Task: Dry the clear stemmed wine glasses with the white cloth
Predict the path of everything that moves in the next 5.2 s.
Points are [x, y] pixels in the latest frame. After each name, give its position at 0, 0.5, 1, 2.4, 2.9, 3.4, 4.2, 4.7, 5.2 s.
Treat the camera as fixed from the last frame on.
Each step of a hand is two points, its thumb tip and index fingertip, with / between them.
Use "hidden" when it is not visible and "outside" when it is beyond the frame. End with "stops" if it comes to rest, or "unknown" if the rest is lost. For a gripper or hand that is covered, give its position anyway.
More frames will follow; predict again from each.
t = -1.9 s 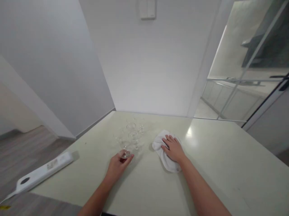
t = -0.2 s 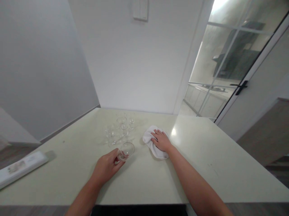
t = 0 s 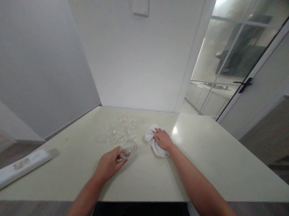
white cloth: [157, 141] [159, 142] [160, 140] [164, 139] hidden hidden [161, 147] stops
clear stemmed wine glass: [129, 149] [137, 143] [164, 136] [156, 144] [158, 144] [157, 140] [155, 142] [153, 140] [153, 138]
left hand: [126, 158]/[125, 156] [137, 151]/[138, 150] [165, 146]/[164, 146] [160, 149]/[159, 149] [164, 151]/[164, 154] [158, 147]/[157, 147] [150, 135]/[150, 137] [146, 133]/[148, 139] [143, 132]/[144, 138]
right hand: [154, 137]/[152, 132] [160, 130]/[156, 130] [164, 133]/[154, 138] [166, 130]/[158, 136] unknown

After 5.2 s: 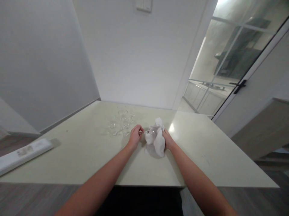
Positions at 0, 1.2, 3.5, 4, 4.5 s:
white cloth: [157, 139] [158, 145] [160, 142] [158, 145] [159, 145]
clear stemmed wine glass: [151, 132] [156, 138] [157, 133] [155, 136] [155, 136]
left hand: [142, 126]/[143, 131] [146, 128]/[146, 134] [160, 137]/[155, 131] [157, 136]/[152, 133] [156, 135]/[152, 132]
right hand: [159, 131]/[156, 129] [158, 141]/[157, 136] [157, 134]/[155, 135] [153, 139]/[152, 138] [154, 138]/[154, 138]

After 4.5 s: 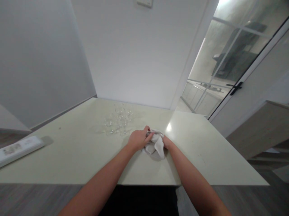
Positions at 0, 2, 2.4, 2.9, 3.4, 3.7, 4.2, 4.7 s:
white cloth: [156, 145] hidden hidden hidden hidden [149, 144] stops
clear stemmed wine glass: [152, 135] [163, 113] [170, 116] [170, 120] [172, 123] stops
clear stemmed wine glass: [123, 124] [123, 124] [123, 124] [123, 124] [123, 124] [123, 124] [124, 121] [142, 125]
left hand: [153, 134]/[149, 131] [165, 114]/[159, 110] [174, 114]/[167, 112] [174, 119]/[168, 115] [175, 120]/[168, 114] [153, 123]/[152, 116] [131, 120]/[128, 121] [145, 129]/[144, 128]

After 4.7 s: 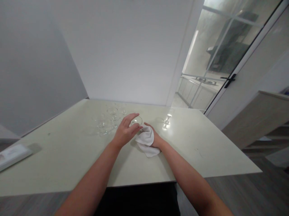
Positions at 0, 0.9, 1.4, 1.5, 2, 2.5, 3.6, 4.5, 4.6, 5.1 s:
white cloth: [147, 141] [151, 135] [149, 135] [148, 135] [148, 134] [149, 143] [149, 138] [149, 142] stops
clear stemmed wine glass: [136, 124] [150, 127] [148, 127] [147, 128] [146, 129] [145, 132] [145, 129] [146, 135] stops
left hand: [140, 128]/[139, 127] [138, 122]/[137, 118] [137, 121]/[137, 127] [136, 121]/[136, 126] [135, 122]/[136, 128] [136, 123]/[135, 129] [133, 120]/[134, 127] [136, 123]/[135, 129] stops
right hand: [141, 144]/[143, 125] [145, 132]/[148, 123] unknown

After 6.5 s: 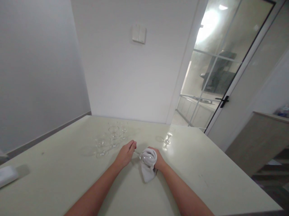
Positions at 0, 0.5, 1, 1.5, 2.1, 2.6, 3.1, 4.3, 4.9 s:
white cloth: [149, 165] [149, 165] [151, 163] [151, 167] [150, 167] [150, 169] stops

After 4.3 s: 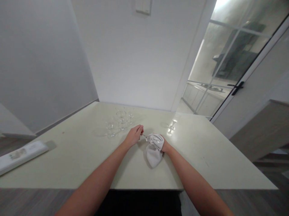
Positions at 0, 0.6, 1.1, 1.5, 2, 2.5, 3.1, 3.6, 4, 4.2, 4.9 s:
white cloth: [154, 151] [155, 151] [155, 150] [155, 150] [156, 143] [157, 145] [154, 148] stops
clear stemmed wine glass: [153, 140] [153, 140] [152, 140] [153, 140] [154, 131] [159, 131] [151, 131] stops
left hand: [143, 127]/[143, 134] [143, 127]/[142, 134] [143, 127]/[143, 134] [143, 127]/[143, 134] [139, 123]/[141, 129] [154, 137]/[155, 137] [152, 135]/[147, 124] [152, 136]/[149, 125] [153, 137]/[150, 126] [154, 139]/[151, 126] [154, 136]/[150, 126]
right hand: [150, 143]/[148, 140] [150, 142]/[148, 140] [149, 143]/[149, 140] [149, 143]/[149, 140] [158, 131]/[153, 133] [153, 134]/[153, 132] [151, 141]/[151, 137] [151, 142]/[151, 139] [150, 140]/[151, 140] [150, 141]/[151, 141] [149, 141]/[147, 139]

